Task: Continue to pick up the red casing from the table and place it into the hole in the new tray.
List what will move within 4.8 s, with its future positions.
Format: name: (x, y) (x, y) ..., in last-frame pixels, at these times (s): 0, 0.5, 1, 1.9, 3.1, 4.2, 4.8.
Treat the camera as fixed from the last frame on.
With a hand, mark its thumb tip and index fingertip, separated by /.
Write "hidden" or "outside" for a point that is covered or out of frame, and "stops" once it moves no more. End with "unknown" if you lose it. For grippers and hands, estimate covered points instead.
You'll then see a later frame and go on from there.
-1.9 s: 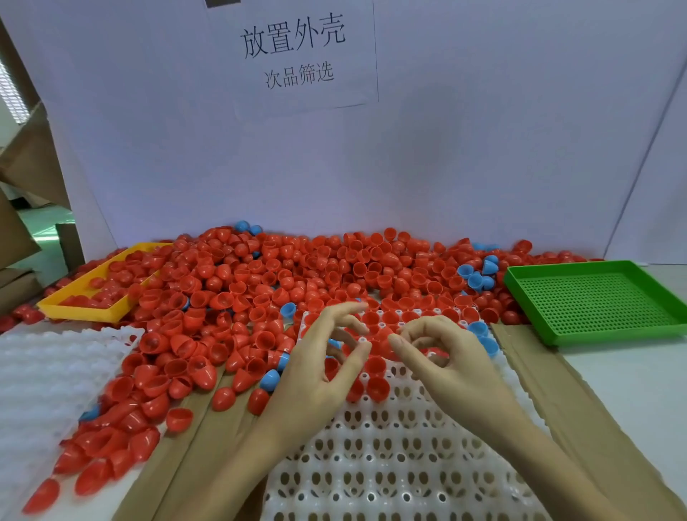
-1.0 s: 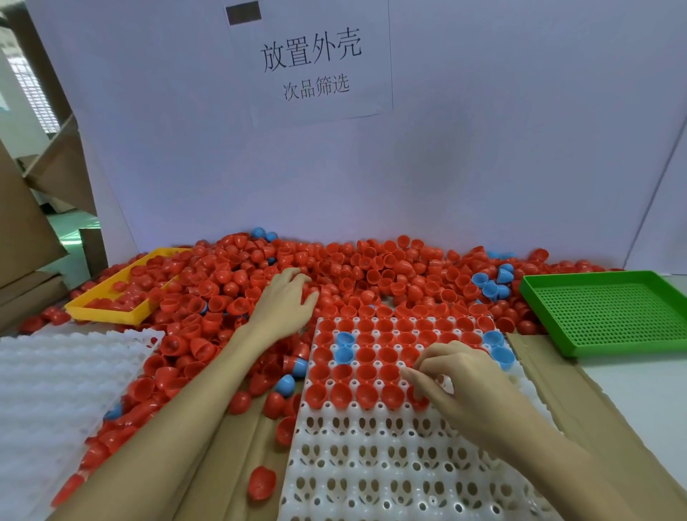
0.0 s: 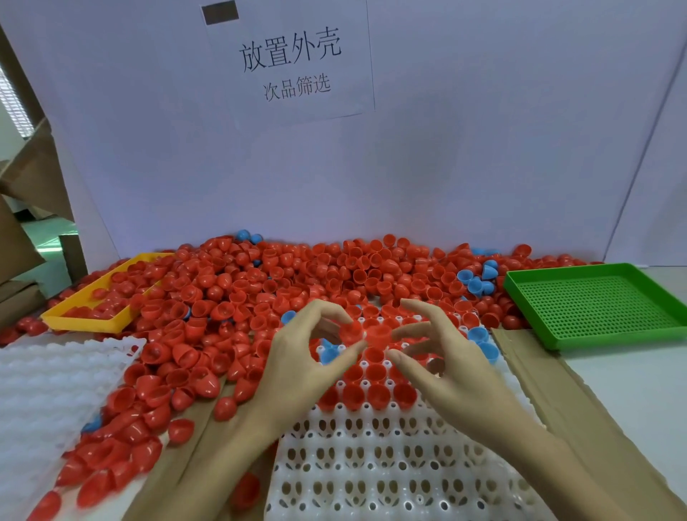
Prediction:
red plastic casing: (364, 334) (373, 354) (377, 362) (411, 358) (428, 385) stops
red plastic casing: hidden hidden hidden hidden (278, 335) (365, 368) (414, 350)
left hand: (365, 342)/(353, 323) (367, 365)/(359, 337) (369, 360)/(371, 348) (359, 353)/(361, 338) (288, 320)/(296, 311) (374, 386)/(355, 301) (360, 357)/(367, 337)
right hand: (388, 354)/(394, 308) (376, 376)/(374, 348) (382, 360)/(365, 355) (408, 360)/(404, 353) (415, 351)/(409, 360) (386, 366)/(370, 345) (418, 354)/(409, 346)

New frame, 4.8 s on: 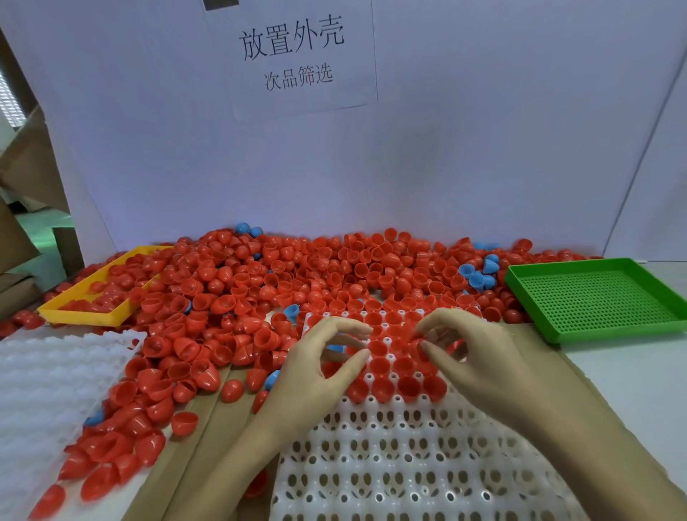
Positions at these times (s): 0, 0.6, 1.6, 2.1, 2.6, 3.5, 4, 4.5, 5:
red plastic casing: (419, 344) (459, 377) stops
red plastic casing: hidden hidden hidden hidden (368, 306) (393, 352) (397, 344) (384, 327) (400, 344)
left hand: (364, 351)/(372, 331) (356, 357)/(363, 343) (373, 270)/(377, 252) (357, 273)/(349, 282) (393, 311)/(389, 286) (398, 362)/(391, 305) (395, 347)/(393, 325) (372, 324)/(378, 358) (388, 332)/(399, 362)
right hand: (423, 347)/(414, 339) (445, 364)/(446, 365) (428, 351)/(445, 369) (429, 353)/(448, 370) (429, 352)/(443, 369) (414, 347)/(399, 330) (413, 352)/(404, 351) (405, 345)/(402, 318) (405, 351)/(405, 341)

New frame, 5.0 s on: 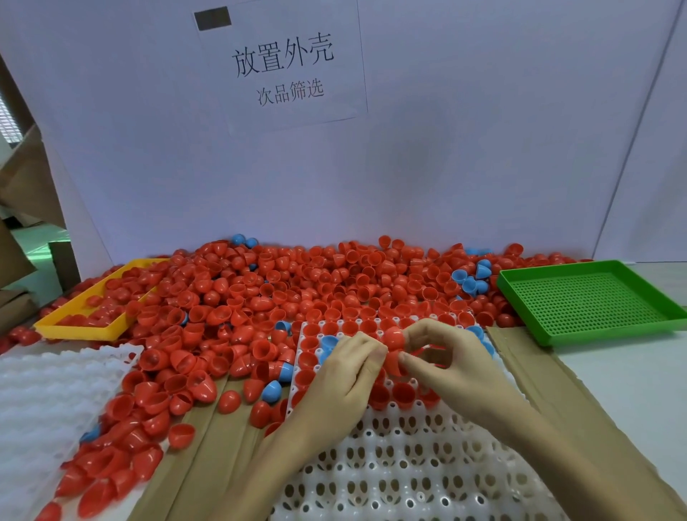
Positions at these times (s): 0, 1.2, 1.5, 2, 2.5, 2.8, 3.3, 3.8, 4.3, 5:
red plastic casing: (394, 350) (477, 385) stops
red plastic casing: hidden hidden hidden hidden (357, 277) (402, 291) (388, 346) (379, 340) (376, 336) (418, 330)
left hand: (381, 339)/(393, 369) (374, 290)/(367, 281) (362, 293)/(363, 283) (361, 298)/(360, 288) (360, 281)/(358, 268) (398, 294)/(393, 283) (392, 360)/(378, 334) (372, 342)/(387, 347) (379, 346)/(372, 318) (384, 353)/(384, 327)
right hand: (399, 358)/(398, 348) (451, 359)/(467, 364) (447, 349)/(469, 366) (446, 356)/(463, 353) (446, 352)/(461, 357) (433, 335)/(432, 310) (395, 359)/(391, 335) (392, 353)/(383, 309) (392, 353)/(401, 334) (425, 337)/(418, 330)

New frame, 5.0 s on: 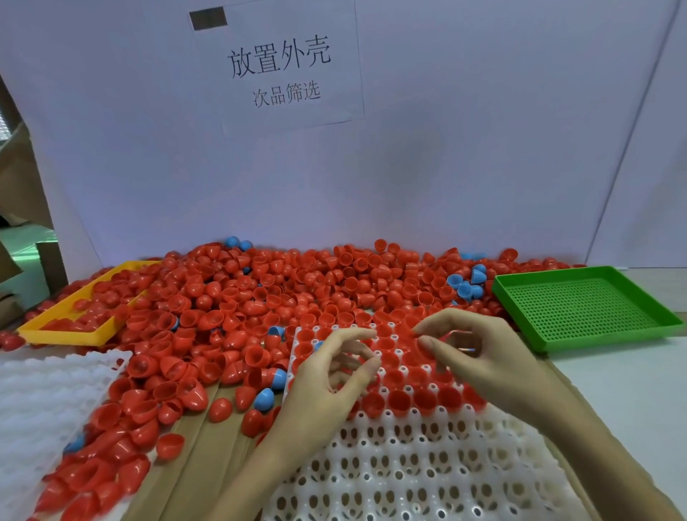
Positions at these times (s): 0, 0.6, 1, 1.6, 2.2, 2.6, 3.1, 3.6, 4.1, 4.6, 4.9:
red plastic casing: (414, 337) (495, 382) (501, 390) hidden hidden hidden (494, 385) stops
red plastic casing: hidden hidden hidden hidden (403, 327) (387, 357) (362, 368) (346, 421) (346, 408) (288, 453) (288, 453)
left hand: (380, 361)/(380, 334) (424, 446)/(430, 412) (426, 442)/(428, 414) (404, 295)/(403, 292) (403, 335)/(401, 309) (375, 358)/(372, 332) (357, 373)/(366, 359) (323, 385)/(331, 388) (296, 344)/(300, 345) (290, 342)/(297, 341) (260, 334)/(261, 319)
right hand: (421, 344)/(414, 337) (483, 374)/(495, 378) (463, 389)/(474, 386) (446, 339)/(488, 381) (439, 333)/(434, 307) (392, 377)/(385, 330) (370, 395)/(373, 341) (348, 418)/(339, 403) (348, 416)/(342, 406) (301, 430)/(299, 429) (377, 383)/(371, 386)

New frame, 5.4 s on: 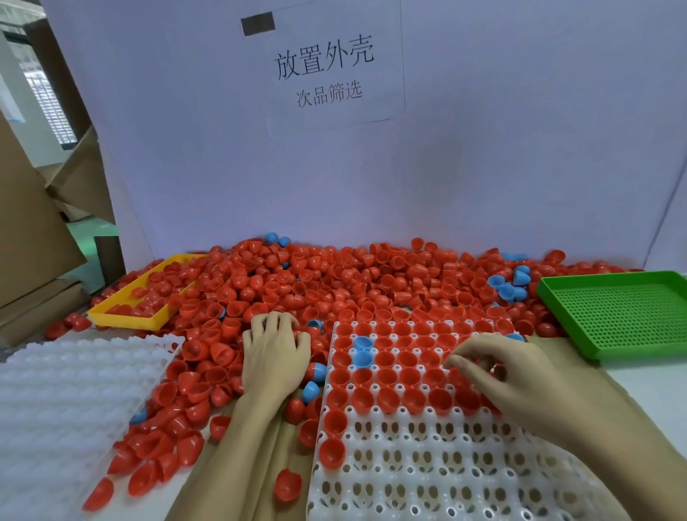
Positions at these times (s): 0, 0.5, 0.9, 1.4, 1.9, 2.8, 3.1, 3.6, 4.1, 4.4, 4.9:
red plastic casing: hidden hidden hidden hidden (284, 296) (396, 375) (398, 379) (365, 425) (362, 438) stops
left hand: (297, 331)/(294, 325) (289, 314)/(285, 304) (293, 319)/(300, 306) (266, 293)/(261, 283) (295, 296)/(286, 274) (399, 383)/(399, 357) (390, 365)/(404, 373) (332, 327)/(342, 354) (306, 338)/(309, 329) (298, 314)/(302, 308) (283, 310)/(283, 297)
right hand: (454, 364)/(448, 370) (451, 366)/(445, 372) (448, 370)/(440, 376) (451, 370)/(447, 376) (449, 370)/(443, 375) (409, 382)/(407, 384) (407, 396)/(395, 368) (370, 421)/(361, 420) (384, 410)/(373, 417) (401, 395)/(388, 405) (412, 388)/(401, 395)

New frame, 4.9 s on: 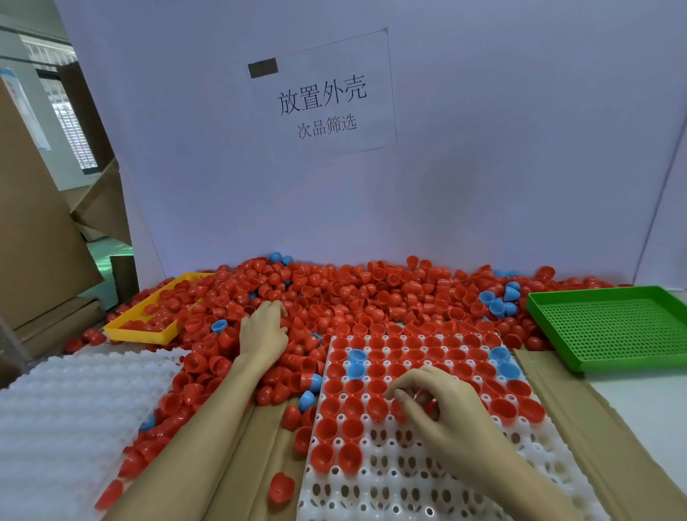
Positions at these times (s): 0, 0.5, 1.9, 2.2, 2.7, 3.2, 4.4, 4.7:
red plastic casing: hidden (351, 345) (376, 445) stops
red plastic casing: hidden hidden hidden hidden hidden hidden (360, 346) (379, 360)
left hand: (283, 325)/(283, 312) (343, 338)/(353, 327) (355, 374)/(355, 363) (356, 371)/(357, 355) (305, 306)/(301, 295) (306, 312)/(301, 301) (355, 341)/(381, 362) (367, 344)/(384, 399)
right hand: (398, 396)/(386, 403) (406, 379)/(396, 352) (375, 430)/(373, 429) (374, 442)/(372, 437) (381, 404)/(378, 412) (387, 399)/(383, 410) (406, 374)/(396, 346) (385, 394)/(380, 382)

